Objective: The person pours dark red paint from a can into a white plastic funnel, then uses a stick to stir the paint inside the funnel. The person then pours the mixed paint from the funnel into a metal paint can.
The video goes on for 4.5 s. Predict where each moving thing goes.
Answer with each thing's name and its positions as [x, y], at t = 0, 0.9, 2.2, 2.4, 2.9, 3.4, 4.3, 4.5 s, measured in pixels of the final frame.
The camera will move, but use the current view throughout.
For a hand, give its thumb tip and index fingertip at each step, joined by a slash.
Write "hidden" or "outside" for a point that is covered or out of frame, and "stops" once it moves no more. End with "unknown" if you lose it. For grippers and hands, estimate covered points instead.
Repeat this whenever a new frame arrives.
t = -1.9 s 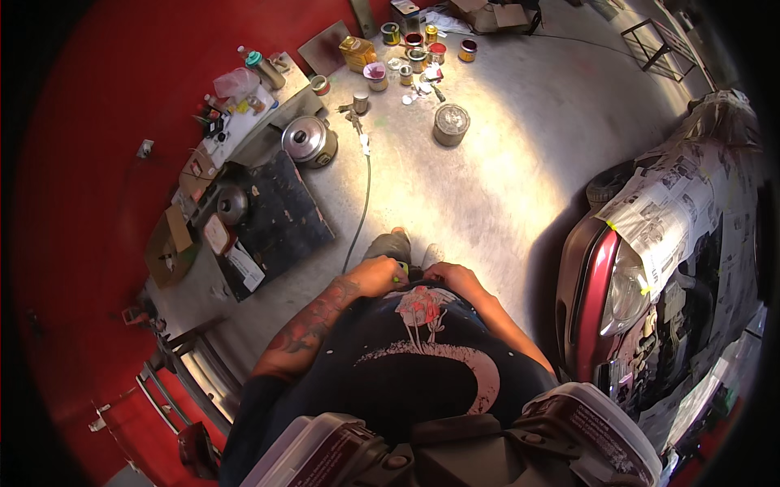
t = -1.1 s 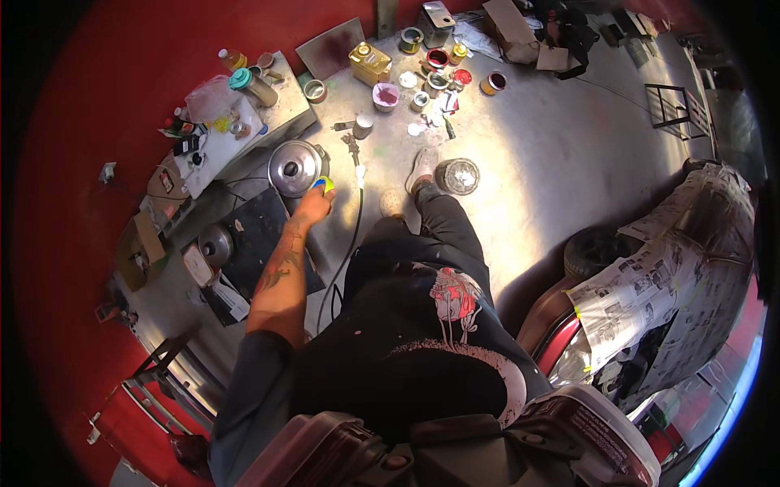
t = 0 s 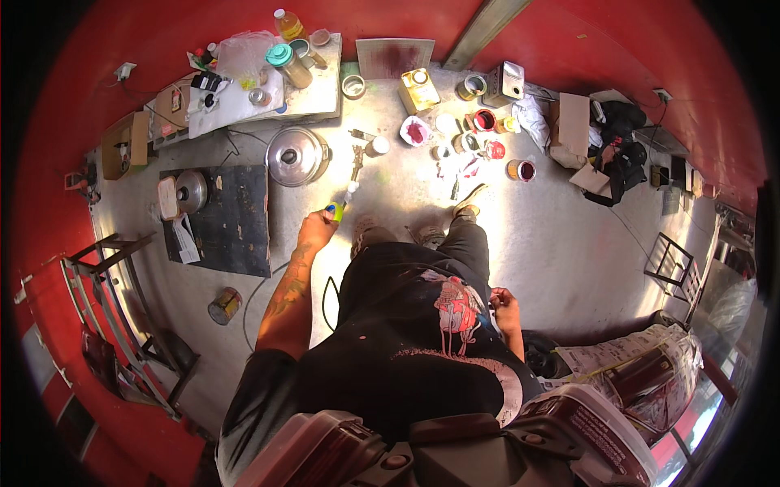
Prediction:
yellow-green tape roll: [334, 212] [310, 96] stops
spray gun with metal cup: [367, 151] [367, 151] [405, 148] [391, 140] [387, 130] [402, 121] [422, 60] [414, 56]
round white spray cup lid: [380, 145] [380, 145] [423, 147] [448, 149] [411, 178] [408, 179] stops
green air hose: [253, 298] [253, 298] hidden hidden [376, 201] hidden hidden hidden
left hand: [335, 223]/[331, 220] [333, 123]/[327, 118] [393, 158]/[383, 140] [381, 153]/[370, 138] [376, 145]/[366, 136] [397, 133]/[388, 126] [410, 115]/[403, 105] [403, 117]/[396, 108]
right hand: [490, 293]/[490, 292] [457, 177]/[457, 170] [433, 170]/[436, 142] [444, 169]/[452, 142] [410, 189]/[414, 166] [388, 159]/[399, 131] [397, 79]/[405, 65] [390, 72]/[400, 61]

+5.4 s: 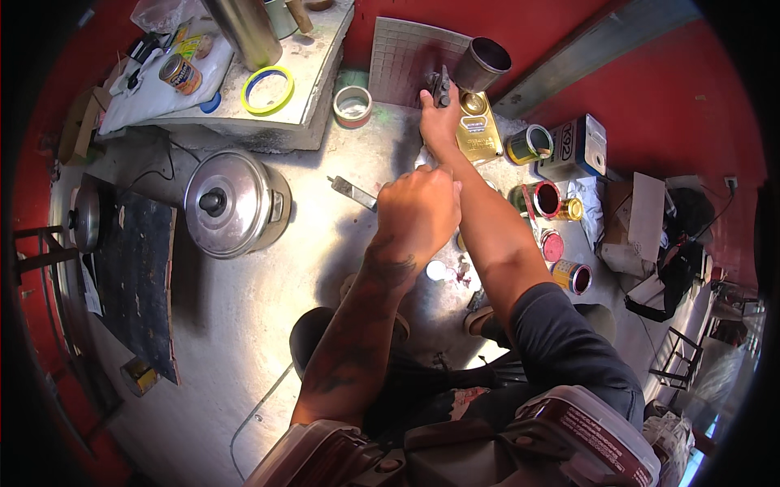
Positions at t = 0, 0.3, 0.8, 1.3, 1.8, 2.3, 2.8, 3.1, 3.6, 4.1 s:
spray gun with metal cup: [468, 75] [468, 79] [463, 81] [467, 83] [460, 89] [457, 105] [449, 97] [498, 97] [585, 169] [575, 167]
green air hose: hidden [381, 259] [394, 254] [395, 261] [406, 263] [410, 276] [411, 274] [423, 283] [498, 302] [524, 303]
left hand: [456, 188]/[444, 181] [423, 167]/[417, 153] [396, 166]/[410, 164] [400, 168]/[414, 167] [394, 149]/[401, 149] [388, 144]/[393, 144] [391, 139]/[399, 138] [406, 152]/[410, 164] [467, 316]/[455, 312] [496, 316]/[482, 317]
right hand: [422, 92]/[444, 78] [420, 97]/[444, 84] [410, 103]/[437, 89] [412, 106]/[440, 88] [410, 119]/[438, 98] [411, 140]/[438, 118] [405, 137]/[430, 113] [443, 129]/[469, 105] [556, 196]/[570, 176] [556, 197]/[561, 187]

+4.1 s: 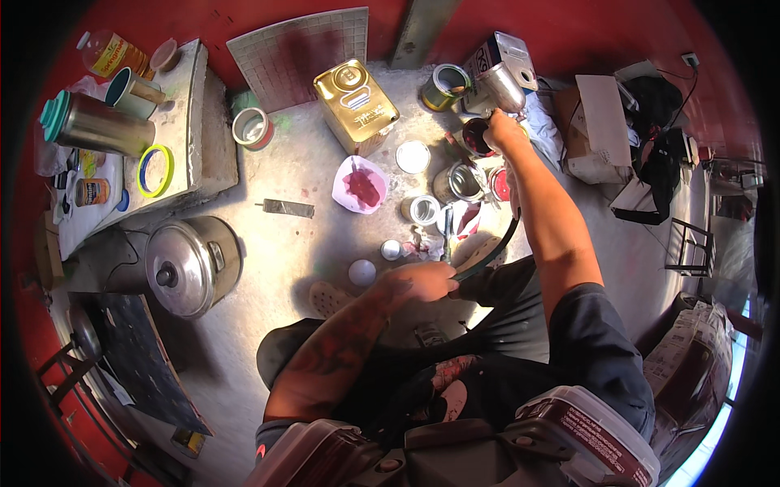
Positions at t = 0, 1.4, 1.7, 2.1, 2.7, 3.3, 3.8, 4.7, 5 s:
spray gun with metal cup: [502, 93] [404, 47] [325, 50] [315, 50] [315, 50] [294, 92] [258, 195] [311, 258] [302, 255]
paint-stained white funnel strainer: [361, 185] [361, 185] [361, 185] [361, 185] [361, 185] [361, 185] [356, 186] [315, 184] [289, 168]
green air hose: [487, 258] [277, 324] [289, 274] [297, 282] [295, 290] [317, 312] [340, 319] [224, 354] [222, 349]
left hand: [457, 283]/[445, 287] [412, 270]/[400, 262] [363, 230]/[358, 228] [358, 225]/[345, 225] [353, 226]/[338, 227] [272, 179]/[211, 143] [286, 206]/[254, 171] [324, 217]/[307, 175] [304, 212]/[287, 184]
right hand: [492, 132]/[495, 119] [358, 88]/[360, 87] [295, 93]/[305, 73] [289, 97]/[300, 72] [288, 97]/[300, 73] [259, 168]/[268, 125] [361, 209]/[364, 179] [368, 180]/[365, 146] [367, 207]/[403, 155]

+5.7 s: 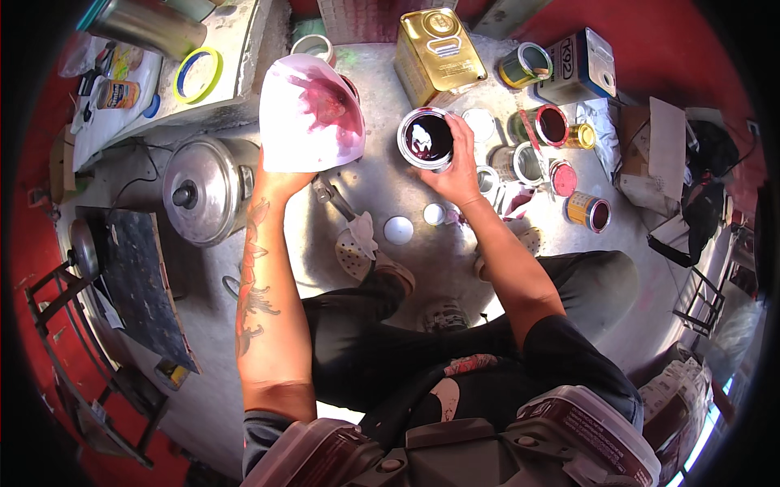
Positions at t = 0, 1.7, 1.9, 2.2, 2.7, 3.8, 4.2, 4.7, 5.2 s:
open can of dark red paint: [427, 138] [481, 185] [480, 185] [480, 185] [485, 183] [507, 177] [507, 174] [510, 171] [514, 170]
right hand: [416, 168]/[447, 114] [468, 224]/[507, 162] [466, 223]/[504, 163] [468, 224]/[503, 164] [473, 220]/[521, 155] [488, 217]/[562, 160] [486, 214]/[561, 154] [486, 214]/[554, 153] [501, 213]/[558, 151]

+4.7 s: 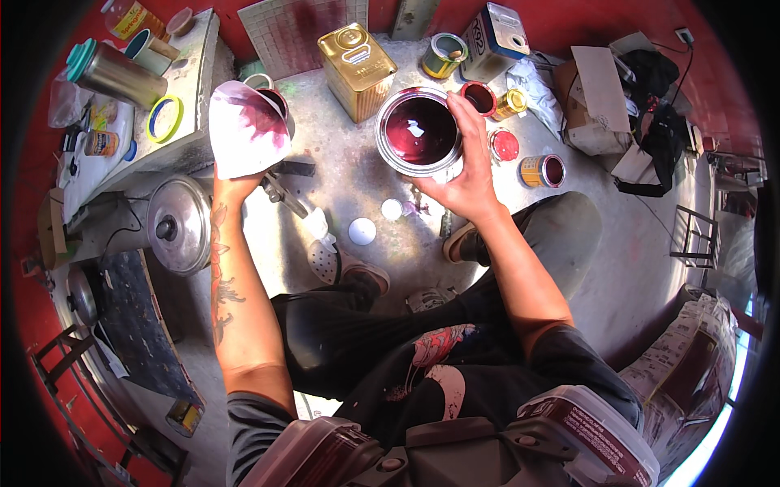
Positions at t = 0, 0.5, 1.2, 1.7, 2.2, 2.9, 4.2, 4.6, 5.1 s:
spray gun with metal cup: hidden hidden [311, 193] [313, 190] [313, 191] [313, 191] [311, 190] [300, 193] [293, 195]
paint-stained white funnel strainer: hidden hidden [342, 103] [345, 100] [346, 97] [346, 95] [341, 96] [313, 101] [297, 111]
open can of dark red paint: [419, 131] [417, 128] [349, 44] [311, 39] [286, 41] [272, 44] [272, 48] [375, 47] [364, 136]
green air hose: hidden hidden [217, 323] [215, 323] [215, 326] [216, 327] [216, 325] [214, 317] [212, 308]
right hand: [413, 177]/[446, 100] [424, 170]/[442, 94] [425, 81]/outside [412, 50]/[325, 8] [394, 58]/[296, 27] [377, 45]/[288, 27] [378, 54]/[289, 15] [401, 88]/[431, 5] [366, 161]/[374, 113]

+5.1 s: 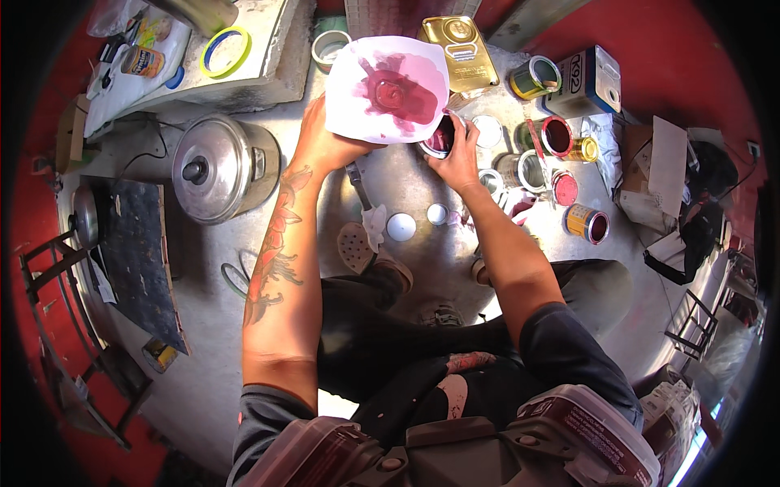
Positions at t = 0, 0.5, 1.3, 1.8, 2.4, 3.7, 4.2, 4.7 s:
spray gun with metal cup: [356, 179] [367, 174] [430, 128] [431, 133] [431, 132] [422, 127] [388, 188] [387, 186]
paint-stained white funnel strainer: [388, 90] [408, 94] [492, 96] [500, 97] [504, 106] [478, 100] [451, 127] [446, 124]
open can of dark red paint: [440, 135] [455, 161] [455, 161] [455, 161] [455, 161] [455, 161] hidden hidden
left hand: [386, 138]/[371, 99] [405, 139]/[392, 101] [440, 155]/[428, 94] [434, 160]/[430, 102] [434, 160]/[431, 102] [426, 156]/[423, 102] [435, 158]/[428, 102] [428, 153]/[424, 104]
right hand: [430, 158]/[455, 114] [460, 127]/[480, 98] [534, 101]/[529, 104] [548, 102]/[543, 104] [553, 110]/[547, 112] [524, 104]/[520, 107] [496, 118]/[492, 116] [505, 116]/[490, 118]

